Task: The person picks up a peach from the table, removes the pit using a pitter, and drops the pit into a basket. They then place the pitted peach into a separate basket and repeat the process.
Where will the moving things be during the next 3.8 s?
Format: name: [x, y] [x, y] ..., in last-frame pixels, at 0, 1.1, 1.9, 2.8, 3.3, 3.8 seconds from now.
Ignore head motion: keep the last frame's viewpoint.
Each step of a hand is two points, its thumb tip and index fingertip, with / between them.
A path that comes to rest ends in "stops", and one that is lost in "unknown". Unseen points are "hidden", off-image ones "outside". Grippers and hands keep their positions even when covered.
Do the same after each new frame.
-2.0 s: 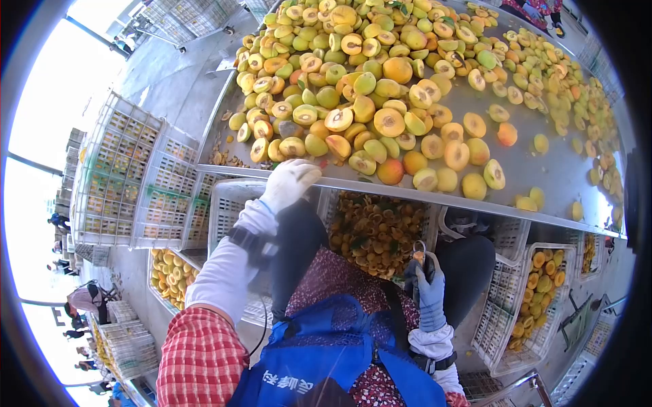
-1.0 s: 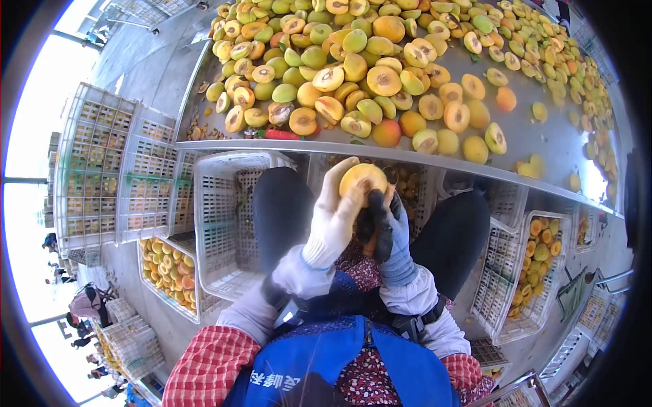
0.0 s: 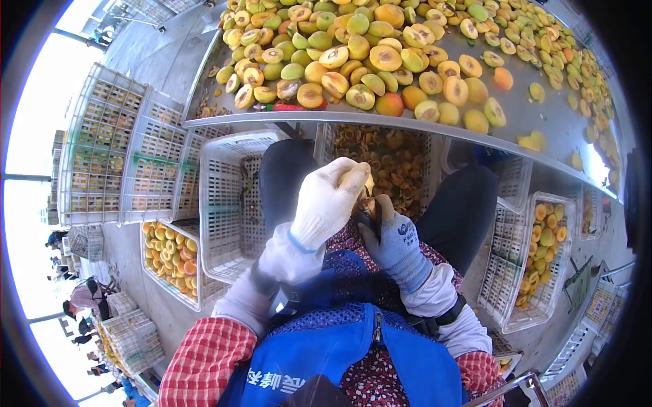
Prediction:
wooden-handled pitter: [368, 205] [383, 209] [393, 173] [367, 197] [370, 234] [380, 203]
yellow-green peach half: [362, 182] [338, 179] hidden [245, 218] stops
orange peach half: [310, 96] [310, 96] [327, 91] [357, 182] [369, 203] [308, 189]
left hand: [362, 171]/[365, 176] [317, 164]/[329, 171] [335, 105]/[325, 90] [351, 160]/[359, 165] [378, 188]/[383, 185] [293, 167]/[307, 173]
right hand: [361, 225]/[371, 196] [385, 201]/[364, 215] [395, 165]/[385, 167] [361, 212]/[374, 203] [379, 221]/[360, 231] [394, 194]/[378, 211]

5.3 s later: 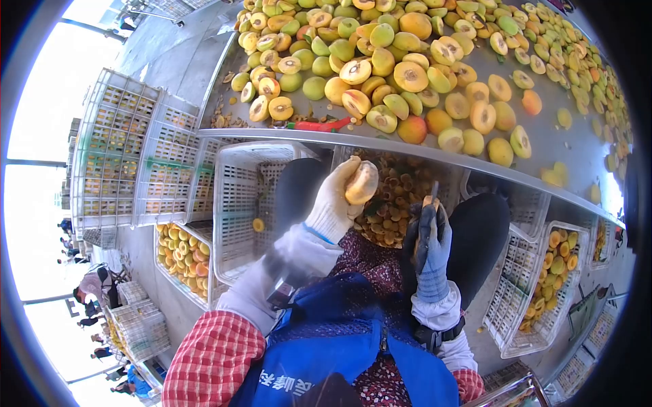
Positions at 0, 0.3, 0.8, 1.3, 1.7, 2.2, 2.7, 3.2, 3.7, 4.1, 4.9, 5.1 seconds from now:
wooden-handled pitter: [429, 209] [419, 205] [424, 214] [438, 188] [410, 191] [381, 238] [392, 246] stops
bruised peach half: [362, 183] [345, 198] hidden hidden hidden hidden hidden hidden hidden hidden hidden hidden
small yellow peach half: [281, 108] [281, 108] [281, 108] [341, 122] [385, 190] [377, 222] [390, 227] [391, 228] [390, 226] [384, 227] [394, 232] [389, 232]
left hand: [353, 162]/[362, 169] [344, 179]/[359, 199] [312, 133]/[307, 126] [345, 135]/[345, 106] [386, 195]/[385, 162] [369, 204]/[383, 207] [388, 212]/[395, 214] [387, 212]/[396, 212] [389, 212]/[394, 209] [386, 216]/[392, 212] [391, 223]/[397, 216] [388, 227]/[390, 216]
right hand: [430, 207]/[418, 208] [419, 207]/[407, 210] [421, 216]/[415, 209] [425, 194]/[425, 182] [403, 196]/[394, 191] [377, 254]/[390, 237] [382, 264]/[391, 249] [382, 266]/[386, 246] [382, 264]/[390, 244] [379, 269]/[381, 249] [382, 267]/[392, 249] [378, 269]/[384, 250]

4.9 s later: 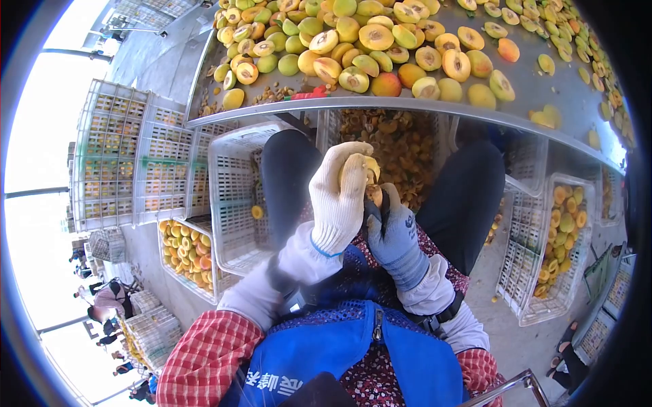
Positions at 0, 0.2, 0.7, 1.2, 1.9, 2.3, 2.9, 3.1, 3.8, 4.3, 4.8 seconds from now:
wooden-handled pitter: [374, 193] [370, 195] [373, 198] [392, 199] [397, 175] [395, 160] [337, 156] [341, 171] [359, 202] [366, 224] [360, 221]
small yellow peach half: [367, 169] [361, 170] [366, 171] [363, 178] [226, 165] [257, 197] hidden hidden hidden hidden hidden
yellow peach half: [233, 99] [233, 99] [233, 99] [233, 99] [233, 99] [244, 95] [320, 145] [325, 156] [349, 174] [363, 186] [357, 191]
left hand: [358, 156]/[367, 152] [357, 161]/[360, 153] [371, 163]/[378, 164] [349, 155]/[367, 165] [233, 162]/[228, 157] [248, 80]/[240, 84] [304, 120]/[335, 126] [317, 136]/[341, 143] [361, 169]/[361, 158] [375, 184]/[377, 176] [361, 178]/[374, 171]
right hand: [364, 213]/[372, 194] [361, 216]/[364, 196] [362, 213]/[362, 194] [406, 182]/[386, 211] [397, 179]/[392, 184] [393, 161]/[389, 168] [338, 168]/[348, 159] [339, 187]/[345, 173] [367, 200]/[350, 222] [373, 213]/[361, 235] [373, 207]/[353, 236]

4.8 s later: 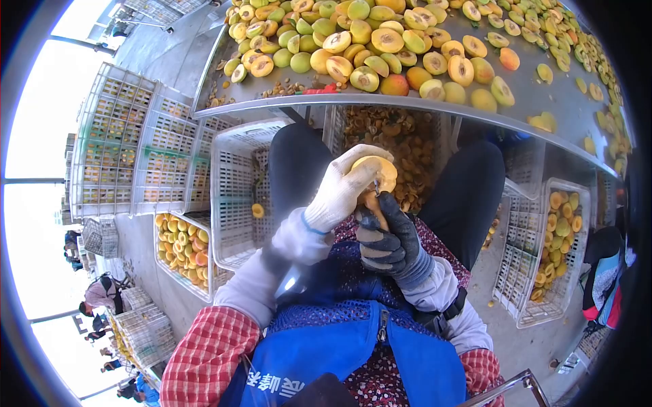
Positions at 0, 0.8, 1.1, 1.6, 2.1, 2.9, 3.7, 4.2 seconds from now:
wooden-handled pitter: [374, 207] [388, 196] [388, 168] [370, 143] [372, 175] [372, 180] [373, 190] [364, 202]
yellow peach half: [374, 175] hidden hidden hidden [265, 158] stops
large orange peach half: [322, 61] [322, 61] [326, 59] [358, 124] [360, 146] [364, 158] [365, 167] [355, 174]
left hand: [377, 163]/[387, 159] [253, 134]/[240, 128] [330, 66]/[322, 51] [349, 102]/[366, 103] [365, 134]/[371, 133] [340, 134]/[361, 135] [367, 152]/[370, 152] [359, 162]/[362, 164]
right hand: [386, 194]/[367, 220] [394, 183]/[373, 188] [394, 162]/[376, 178] [375, 160]/[379, 142] [374, 198]/[365, 179] [371, 196]/[381, 176] [372, 208]/[374, 189] [362, 222]/[365, 199]

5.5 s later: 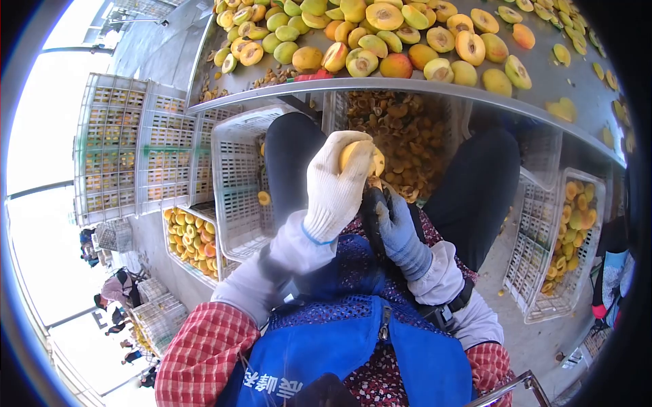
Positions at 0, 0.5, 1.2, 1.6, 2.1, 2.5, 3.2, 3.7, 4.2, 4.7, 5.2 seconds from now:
wooden-handled pitter: [373, 184] [370, 185] [403, 154] [357, 180] [355, 189] [361, 197] [365, 187] [365, 193] [369, 194] [376, 216] [398, 189]
large orange peach half: [363, 160] [354, 159] [373, 154] [336, 164] [343, 168] [352, 169] [350, 166] [357, 165] [374, 163] [361, 168] [232, 171]
left hand: [369, 151]/[368, 146] [362, 152]/[361, 148] [361, 162]/[358, 133] [305, 144]/[332, 143] [322, 158]/[334, 152] [353, 161]/[351, 166] [346, 158]/[345, 148] [360, 154]/[359, 157] [371, 150]/[382, 152] [338, 150]/[355, 159] [224, 165]/[214, 165]
right hand: [367, 204]/[365, 185] [362, 202]/[359, 186] [375, 173]/[382, 142] [359, 196]/[366, 167] [357, 210]/[362, 185] [357, 214]/[366, 181] [356, 201]/[367, 176] [354, 206]/[354, 187] [381, 185]/[363, 209] [391, 204]/[369, 233] [408, 169]/[387, 186]

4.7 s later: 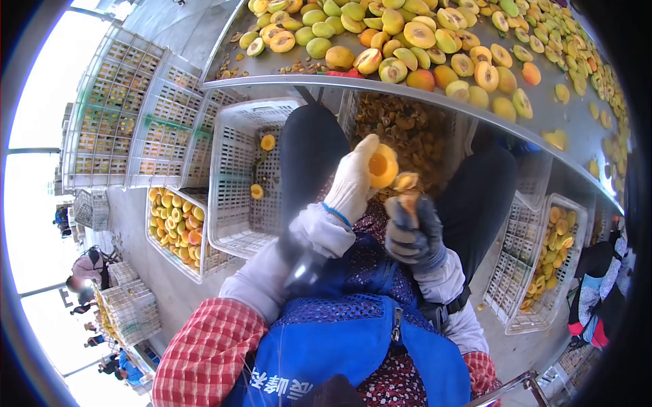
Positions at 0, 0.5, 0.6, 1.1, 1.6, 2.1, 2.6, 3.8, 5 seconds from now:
wooden-handled pitter: [409, 203] [418, 187] [414, 182] [431, 159] [408, 150] [432, 147] [401, 167] [412, 196] [445, 139]
large orange peach half: [380, 166] [245, 151] [247, 151] [259, 147] [271, 144] [271, 144] [271, 144] [271, 144] hidden
orange peach half: [339, 58] [339, 58] [339, 58] [345, 49] [398, 129] [403, 150] [382, 153] [422, 166] hidden
green peach half: [392, 70] [392, 70] [392, 70] [392, 70] [392, 70] [392, 70] [392, 70] [392, 70] [407, 77]
left hand: [372, 143]/[385, 153] [241, 142]/[228, 141] [270, 111]/[256, 104] [357, 54]/[346, 47] [399, 111]/[403, 108] [403, 129]/[395, 135] [370, 142]/[388, 128] [428, 152]/[435, 156] [418, 76]/[404, 61]
right hand: [422, 195]/[402, 218] [429, 170]/[408, 183] [421, 166]/[403, 180] [436, 150]/[418, 153] [403, 171]/[414, 156] [417, 154]/[409, 145] [395, 186]/[404, 172] [424, 184]/[403, 210] [446, 147]/[435, 141]

